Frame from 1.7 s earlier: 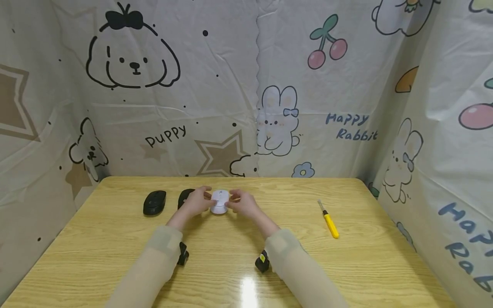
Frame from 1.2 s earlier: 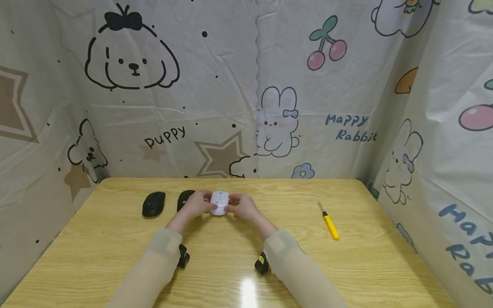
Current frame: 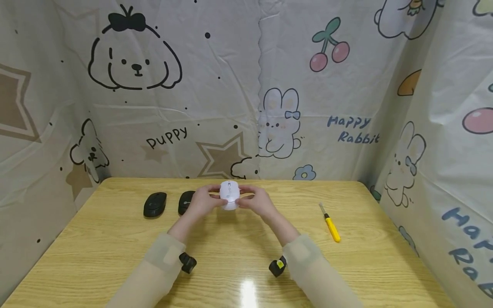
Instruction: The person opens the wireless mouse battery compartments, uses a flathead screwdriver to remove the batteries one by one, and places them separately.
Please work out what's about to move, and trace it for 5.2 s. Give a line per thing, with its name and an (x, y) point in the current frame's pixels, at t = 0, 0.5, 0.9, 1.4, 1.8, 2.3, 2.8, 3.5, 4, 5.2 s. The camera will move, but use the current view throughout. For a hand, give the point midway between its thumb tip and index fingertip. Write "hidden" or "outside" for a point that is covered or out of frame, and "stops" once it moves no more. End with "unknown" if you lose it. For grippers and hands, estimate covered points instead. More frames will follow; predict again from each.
white wireless mouse: (230, 195) (234, 191) (237, 190) (245, 199) (250, 209) (249, 223) (248, 227) (248, 227) (247, 227) (248, 223)
left hand: (225, 192) (228, 190) (231, 190) (236, 199) (240, 210) (239, 224) (239, 228) (239, 226) stops
right hand: (237, 193) (241, 190) (247, 189) (254, 198) (258, 207) (258, 221) (257, 225) (258, 227) (257, 228) (258, 223)

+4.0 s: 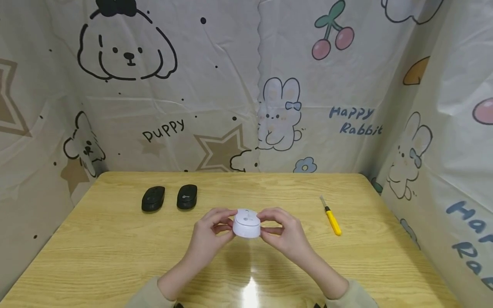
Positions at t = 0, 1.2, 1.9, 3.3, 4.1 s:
white wireless mouse: (246, 223) (247, 219) (247, 223) (244, 236) (246, 248)
left hand: (237, 220) (241, 219) (240, 219) (241, 226) (245, 236)

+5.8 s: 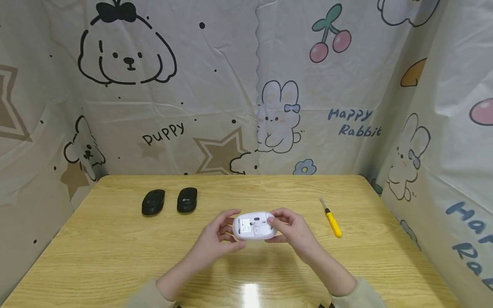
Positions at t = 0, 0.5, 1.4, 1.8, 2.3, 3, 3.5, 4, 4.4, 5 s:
white wireless mouse: (254, 226) (252, 227) (251, 228) (251, 229) (253, 231) (252, 232) (252, 231) (250, 230) (248, 229) (241, 229)
white battery cover: hidden hidden hidden hidden hidden (265, 236) (267, 235) (264, 235) (266, 233) (271, 225)
left hand: (244, 225) (245, 226) (244, 226) (244, 225) (245, 228) (245, 230) (244, 228) (242, 228) (240, 228) (233, 227)
right hand: (265, 216) (264, 217) (263, 219) (261, 220) (258, 225) (257, 228) (257, 225) (262, 222) (265, 220) (270, 211)

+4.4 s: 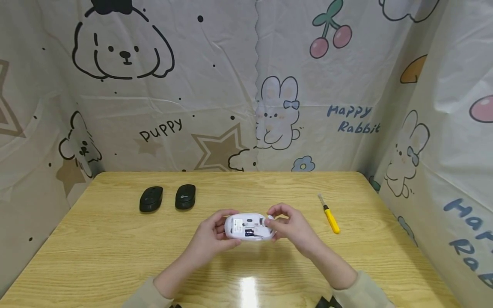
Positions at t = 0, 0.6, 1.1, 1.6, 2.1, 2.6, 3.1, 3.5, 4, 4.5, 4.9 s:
white wireless mouse: (247, 227) (240, 226) (234, 226) (235, 227) (235, 227) (236, 227) (238, 228) (236, 227) (234, 223) (230, 221) (227, 221)
white battery cover: (266, 230) (270, 222) (271, 215) (270, 209) stops
left hand: (239, 225) (232, 224) (227, 224) (228, 225) (228, 225) (229, 225) (230, 226) (229, 225) (227, 221) (224, 219) (221, 218)
right hand: (264, 217) (270, 209) (270, 203) (268, 198) (268, 197) (267, 198) (267, 199) (268, 200) (275, 195) (286, 189) (297, 187)

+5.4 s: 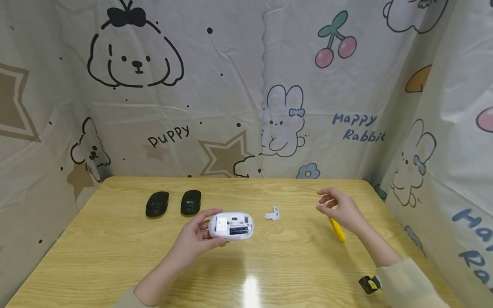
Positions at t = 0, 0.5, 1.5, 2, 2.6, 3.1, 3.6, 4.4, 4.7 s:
yellow-handled flathead screwdriver: (336, 225) (336, 225) (335, 223) (334, 222) (332, 219) (334, 216) (337, 211) (338, 208) (337, 203)
right hand: (316, 199) (329, 208) (335, 223) (332, 224) (333, 222) (335, 217) (338, 211) (337, 205) (337, 201)

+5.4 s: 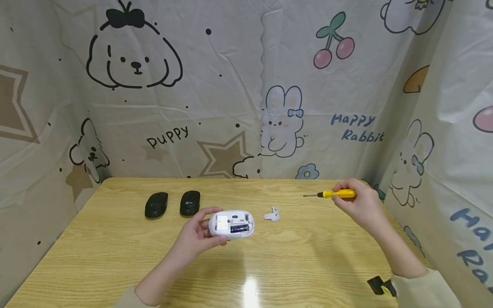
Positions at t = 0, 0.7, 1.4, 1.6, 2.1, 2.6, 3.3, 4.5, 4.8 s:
white wireless mouse: (232, 224) (233, 222) (239, 217) (240, 217) (240, 218) (241, 218) (240, 218) stops
yellow-handled flathead screwdriver: (331, 194) (319, 193) (303, 203) (299, 208) (292, 212) (289, 214) stops
left hand: (226, 222) (227, 219) (233, 215) (235, 215) (235, 216) (236, 216) (235, 218) stops
right hand: (332, 194) (323, 194) (309, 205) (304, 208) (296, 210) (292, 213) (287, 217) (294, 218) (293, 217)

